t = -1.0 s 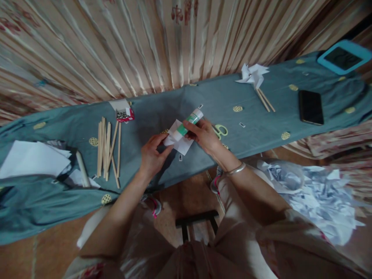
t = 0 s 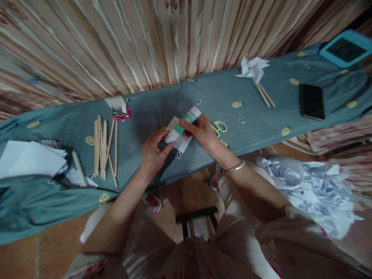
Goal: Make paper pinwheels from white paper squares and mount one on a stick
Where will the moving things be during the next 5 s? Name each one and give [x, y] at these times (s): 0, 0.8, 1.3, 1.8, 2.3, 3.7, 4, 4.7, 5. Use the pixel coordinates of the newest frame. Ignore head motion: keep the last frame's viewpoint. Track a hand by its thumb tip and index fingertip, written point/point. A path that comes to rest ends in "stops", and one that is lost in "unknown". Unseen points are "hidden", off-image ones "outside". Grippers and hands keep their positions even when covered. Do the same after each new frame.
green and white glue stick: [184, 124] [174, 129] [168, 130] [138, 130] stops
white paper square: [180, 136] [180, 136] [180, 136] [174, 135] [176, 134] [176, 133] [180, 136] [187, 145] [187, 146]
left hand: [174, 142]/[171, 132] [169, 143]/[167, 134] [163, 142]/[160, 136] [136, 137]/[132, 133] [172, 150]/[176, 145] [175, 148]/[176, 145] [177, 150]/[179, 150] [187, 161]/[187, 158] [186, 163]/[189, 161]
right hand: [178, 119]/[183, 125] [166, 128]/[172, 132] [161, 133]/[168, 134] [173, 127]/[177, 129] [188, 133]/[181, 133] [188, 146]/[177, 146] [189, 146]/[185, 145] [192, 158]/[191, 160] [192, 157]/[192, 160]

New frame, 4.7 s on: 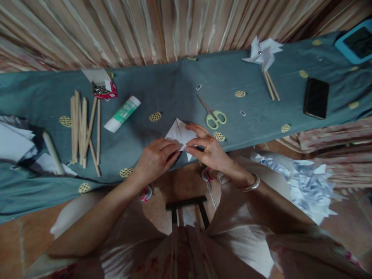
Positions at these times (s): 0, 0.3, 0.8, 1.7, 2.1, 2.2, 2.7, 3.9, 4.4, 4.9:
right hand: [185, 150]/[184, 152] [186, 149]/[186, 152] [186, 147]/[188, 151] [189, 144]/[184, 144] [191, 144]/[181, 144] [191, 144]/[180, 145] [192, 150]/[178, 148] [197, 136]/[189, 127] [195, 139]/[188, 132] [194, 140]/[187, 134]

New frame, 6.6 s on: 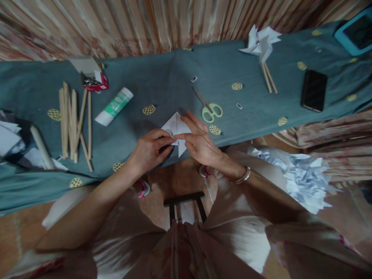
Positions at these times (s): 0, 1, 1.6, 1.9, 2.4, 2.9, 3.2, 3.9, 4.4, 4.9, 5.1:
white paper square: [177, 132] [178, 132] [177, 133] [175, 133] [171, 134] [167, 133] [166, 133] [165, 132] [163, 132] stops
left hand: [173, 146]/[177, 144] [170, 146]/[176, 140] [178, 158]/[181, 153] [174, 157]/[179, 153] [162, 152]/[163, 153] [152, 149]/[154, 151] [150, 149]/[153, 149] [162, 157]/[166, 149] stops
right hand: [188, 143]/[173, 140] [190, 133]/[179, 122] [191, 132]/[183, 122] [190, 135]/[181, 127] [184, 143]/[178, 133] [181, 149]/[177, 144] [179, 144]/[175, 148] [171, 144]/[171, 146] [170, 141]/[169, 144] stops

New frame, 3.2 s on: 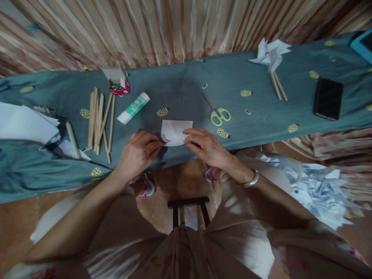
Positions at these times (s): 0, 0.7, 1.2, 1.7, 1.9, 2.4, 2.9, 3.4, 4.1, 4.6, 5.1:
left hand: [161, 146]/[164, 147] [171, 154]/[175, 148] [171, 156]/[177, 148] [170, 155]/[176, 148] stops
right hand: [188, 144]/[183, 147] [180, 143]/[180, 145] [179, 140]/[178, 143] [179, 139]/[178, 144] [179, 139]/[178, 143] [179, 139]/[177, 143] [178, 143]/[173, 143] [178, 143]/[173, 143] [178, 143]/[173, 142] [180, 144]/[170, 141] [186, 134]/[179, 122]

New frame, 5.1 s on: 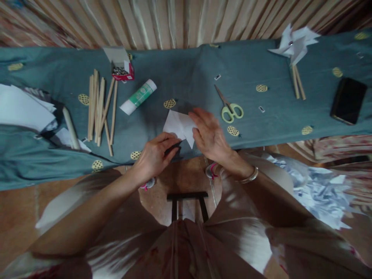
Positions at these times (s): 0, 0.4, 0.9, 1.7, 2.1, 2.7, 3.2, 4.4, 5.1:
left hand: [177, 148]/[182, 142] [177, 148]/[182, 142] [175, 146]/[180, 142] [173, 143]/[177, 140] [183, 154]/[184, 148] [175, 147]/[177, 145] [175, 150]/[179, 149] [179, 153]/[187, 148] [181, 154]/[189, 149]
right hand: [195, 129]/[187, 115] [196, 123]/[192, 112] [198, 126]/[195, 117] [197, 132]/[193, 127] [195, 133]/[191, 131] [203, 140]/[191, 133] [197, 145]/[189, 143] [191, 139]/[189, 144] [191, 140]/[189, 143]

